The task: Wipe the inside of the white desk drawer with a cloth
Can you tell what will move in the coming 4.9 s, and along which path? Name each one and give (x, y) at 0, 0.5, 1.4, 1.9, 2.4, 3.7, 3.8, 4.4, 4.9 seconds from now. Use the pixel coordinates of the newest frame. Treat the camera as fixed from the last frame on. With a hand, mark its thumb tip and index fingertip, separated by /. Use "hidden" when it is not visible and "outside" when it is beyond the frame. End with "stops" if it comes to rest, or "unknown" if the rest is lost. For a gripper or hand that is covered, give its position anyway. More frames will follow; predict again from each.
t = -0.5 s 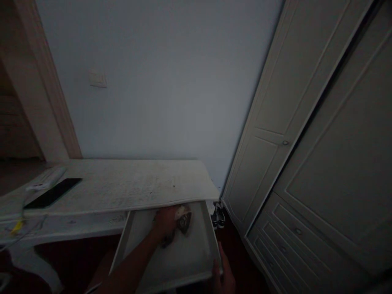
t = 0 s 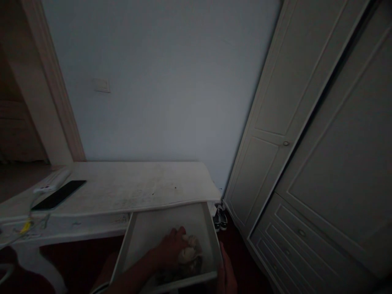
patterned beige cloth: (187, 257) (190, 258) (194, 259) (182, 228) (157, 248) (163, 240) (162, 256) (182, 257) (186, 241)

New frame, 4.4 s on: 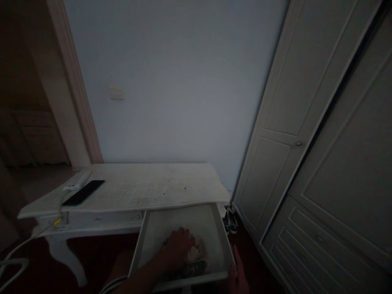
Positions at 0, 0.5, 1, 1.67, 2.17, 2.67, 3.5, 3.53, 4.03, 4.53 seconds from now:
patterned beige cloth: (193, 257) (196, 241) (169, 231) (191, 258) (203, 249) (170, 225) (181, 261) (184, 261) (210, 247) (170, 227)
left hand: (185, 266)/(193, 244) (189, 242)/(196, 223) (158, 228)/(168, 213) (186, 267)/(193, 248) (196, 247)/(203, 230) (159, 223)/(167, 208) (173, 274)/(180, 254) (177, 273)/(183, 255) (203, 244)/(208, 226) (164, 224)/(169, 211)

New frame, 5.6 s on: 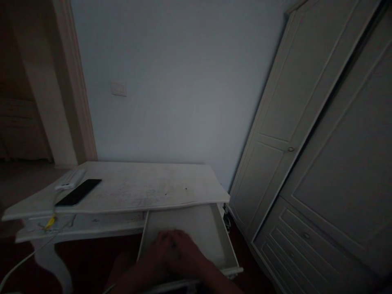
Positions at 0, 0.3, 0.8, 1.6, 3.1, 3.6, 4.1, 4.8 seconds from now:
patterned beige cloth: (179, 250) (178, 245) (189, 231) (164, 225) (168, 245) (158, 248) (187, 262) (161, 265)
left hand: (168, 272)/(179, 237) (147, 253)/(159, 244) (148, 246)/(159, 228) (149, 236)/(148, 221) (155, 222)/(150, 226) (146, 221)/(146, 227) (148, 222)/(147, 229) unknown
right hand: (168, 268)/(168, 233) (147, 267)/(152, 242) (189, 222)/(195, 212) (158, 210)/(165, 205) (129, 277)/(127, 269) outside/(117, 288) (179, 288)/(180, 262) (150, 285)/(156, 266)

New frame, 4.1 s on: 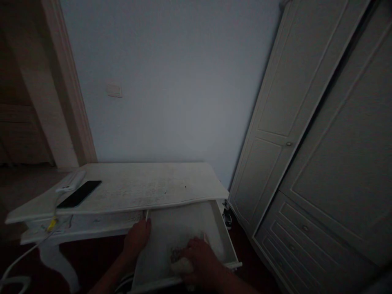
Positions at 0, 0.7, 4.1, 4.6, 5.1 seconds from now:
patterned beige cloth: (187, 257) (162, 262) (181, 264) (149, 270) (206, 259)
right hand: (180, 283)/(180, 258) (152, 281)/(157, 263) outside outside (211, 272)/(210, 266)

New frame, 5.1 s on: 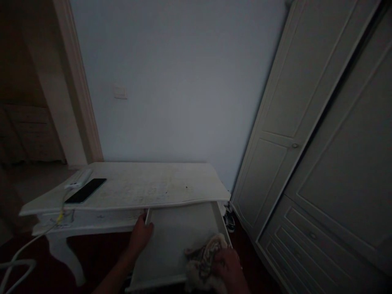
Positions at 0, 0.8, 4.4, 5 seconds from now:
patterned beige cloth: (205, 261) (162, 265) (186, 252) (188, 241)
right hand: (210, 274)/(209, 268) (162, 291)/(164, 271) (147, 277)/(153, 265) unknown

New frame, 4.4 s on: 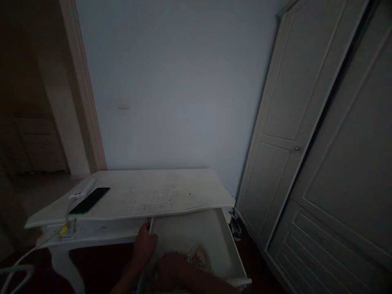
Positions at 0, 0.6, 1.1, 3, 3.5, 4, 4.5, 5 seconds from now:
patterned beige cloth: (192, 263) (193, 252) (194, 243) (214, 220) (208, 223) (193, 232) (176, 243) (211, 240)

